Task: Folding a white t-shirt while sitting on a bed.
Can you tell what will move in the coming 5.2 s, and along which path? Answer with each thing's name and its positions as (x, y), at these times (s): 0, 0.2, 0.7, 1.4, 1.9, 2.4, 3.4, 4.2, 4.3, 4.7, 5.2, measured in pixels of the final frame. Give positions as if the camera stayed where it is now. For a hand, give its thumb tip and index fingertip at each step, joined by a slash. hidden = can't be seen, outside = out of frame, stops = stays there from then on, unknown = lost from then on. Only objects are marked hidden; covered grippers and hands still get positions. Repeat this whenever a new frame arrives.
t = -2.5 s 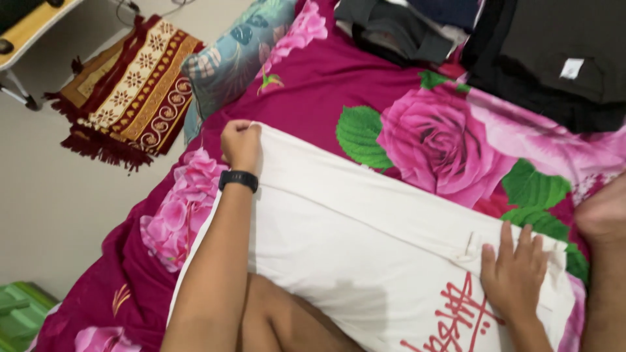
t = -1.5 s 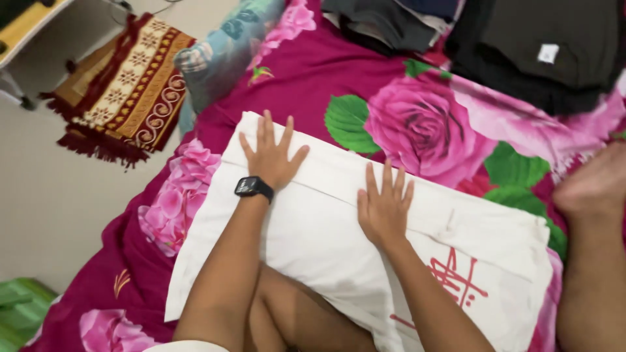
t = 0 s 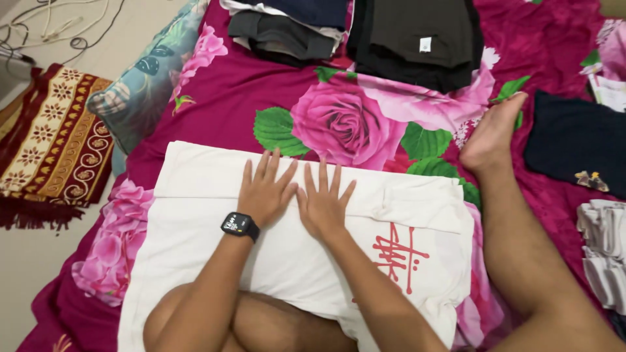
white t-shirt with red logo: (298, 244) (301, 247) (307, 252) (320, 236) (326, 230) (323, 247) (325, 220) (321, 221) (322, 224) (326, 220) (326, 216)
left hand: (289, 184)/(288, 159) (250, 172)/(237, 147) (423, 229)/(432, 201) (396, 195)/(395, 170) (238, 181)/(219, 160) (238, 161)/(244, 147) (250, 149)/(243, 128) (217, 157)/(213, 142) (225, 175)/(223, 159) (214, 168)/(215, 157) (208, 148)/(207, 139)
right hand: (297, 191)/(308, 165) (335, 193)/(349, 168) (431, 212)/(443, 188) (441, 194)/(455, 173) (462, 211)/(481, 191) (563, 103)/(500, 97) (430, 188)/(441, 168) (435, 194)/(437, 185) (442, 194)/(439, 187) (449, 202)/(442, 190) (441, 197)/(440, 190)

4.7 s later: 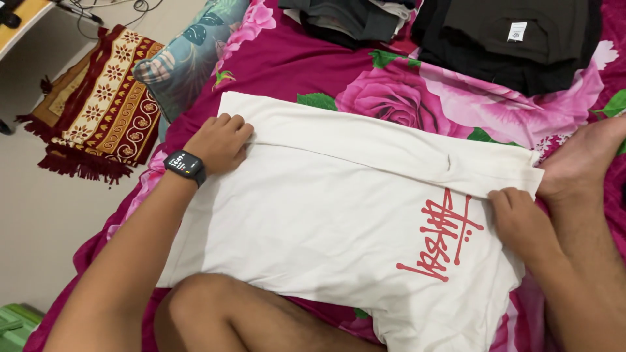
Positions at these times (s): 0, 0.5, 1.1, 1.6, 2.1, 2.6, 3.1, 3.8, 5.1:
white t-shirt with red logo: (352, 210) (353, 206) (353, 206) (348, 204) (338, 208) (348, 205) (357, 216) (357, 215) (361, 224)
left hand: (245, 143)/(247, 132) (242, 123)/(242, 112) (253, 94)/(251, 84) (267, 140)/(254, 110) (368, 155)/(366, 153) (448, 147)/(443, 128) (333, 178)/(322, 143) (217, 177)/(199, 174) (172, 250)/(160, 236)
right hand: (500, 209)/(494, 194) (491, 202)/(491, 194) (470, 172)/(488, 144) (479, 167)/(486, 146) (504, 167)/(508, 156) (500, 161)/(508, 139) (468, 208)/(494, 181) (518, 256)/(536, 248) outside

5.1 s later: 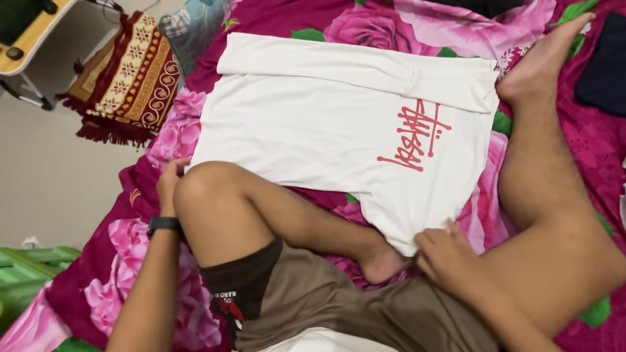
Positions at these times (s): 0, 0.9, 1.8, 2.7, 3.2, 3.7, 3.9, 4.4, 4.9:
white t-shirt with red logo: (344, 132) (354, 135) (354, 133) (351, 131) (346, 132) (352, 133) (354, 139) (354, 118) (352, 103)
left hand: (197, 171)/(187, 161) (190, 161)/(186, 158) (193, 183)/(187, 182) (228, 161)/(223, 141) (251, 164)/(240, 135) (224, 192)/(228, 169) (216, 187)/(219, 172) (199, 131)/(202, 128) (226, 93)/(205, 77)
right hand: (420, 258)/(416, 241) (439, 264)/(434, 240) (322, 192)/(313, 169) (317, 192)/(313, 167) (339, 199)/(336, 172) (421, 273)/(421, 242) (435, 254)/(429, 238) (464, 180)/(460, 173) (478, 96)/(478, 87)

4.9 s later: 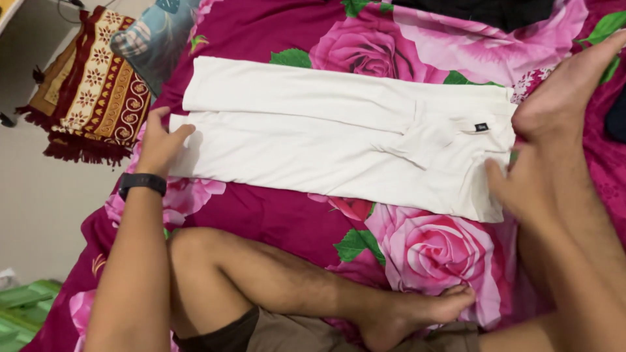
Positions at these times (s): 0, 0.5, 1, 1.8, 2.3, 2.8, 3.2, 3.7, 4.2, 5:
white t-shirt with red logo: (344, 135) (347, 125) (348, 122) (353, 131) (345, 137) (350, 135) (355, 128) (360, 123) (347, 127) (346, 131)
left hand: (193, 127)/(165, 107) (184, 143)/(180, 142) (179, 134)/(169, 129) (193, 113)/(186, 104) (351, 181)/(350, 144) (232, 150)/(229, 123) (270, 167)/(269, 141) (272, 167)/(274, 138) (191, 157)/(195, 144) (395, 151)/(379, 129)
right hand: (500, 125)/(500, 110) (587, 88)/(550, 79) unknown

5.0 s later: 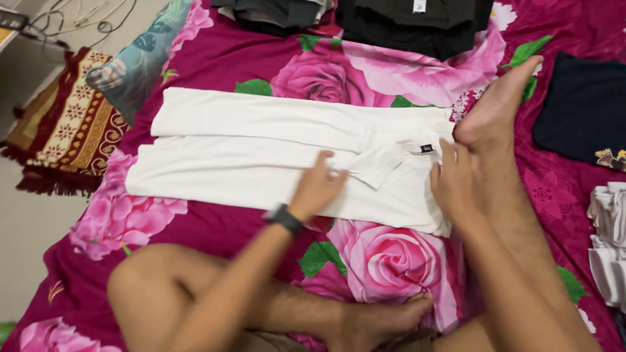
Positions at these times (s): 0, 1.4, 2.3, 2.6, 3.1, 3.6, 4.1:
white t-shirt with red logo: (298, 156) (297, 151) (292, 156) (284, 157) (286, 155) stops
left hand: (343, 175)/(330, 155) (352, 182)/(355, 159) (354, 202)/(356, 194) (342, 189)/(339, 187) (344, 181)/(333, 175) (335, 173)/(338, 164) (362, 199)/(368, 180)
right hand: (433, 166)/(437, 143) (420, 176)/(436, 157) (446, 180)/(446, 165) (427, 180)/(433, 175) (418, 177)/(428, 179) (414, 172)/(414, 168) (386, 198)/(387, 175)

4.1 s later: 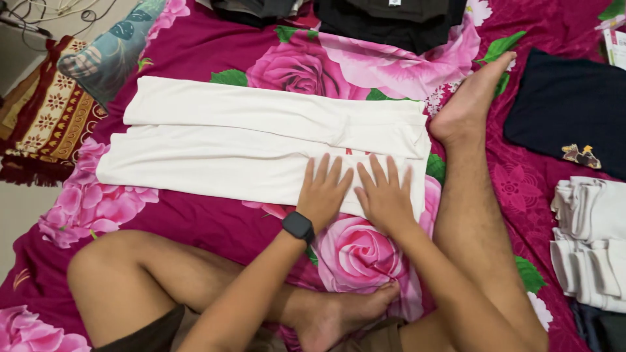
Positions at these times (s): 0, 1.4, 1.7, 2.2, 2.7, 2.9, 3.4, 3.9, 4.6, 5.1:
white t-shirt with red logo: (269, 147) (297, 151) (296, 144) (302, 149) (336, 148) (347, 150) (344, 158) (336, 155) (334, 157) (337, 153)
left hand: (341, 187)/(347, 169) (156, 122)/(148, 132) (166, 120)/(153, 130) (209, 89)/(198, 80) (411, 171)/(420, 150) (349, 173)/(356, 155) (269, 199)/(267, 185) (271, 196)/(267, 184) (262, 194)/(261, 184) (265, 195)/(262, 187)
right hand: (364, 186)/(366, 163) (364, 196)/(372, 166) (364, 194)/(372, 165) (394, 172)/(400, 152) (410, 180)/(413, 170) (394, 183)/(405, 169) (379, 223)/(383, 210) (362, 224)/(372, 210) (389, 218)/(385, 203) (400, 222)/(392, 208)

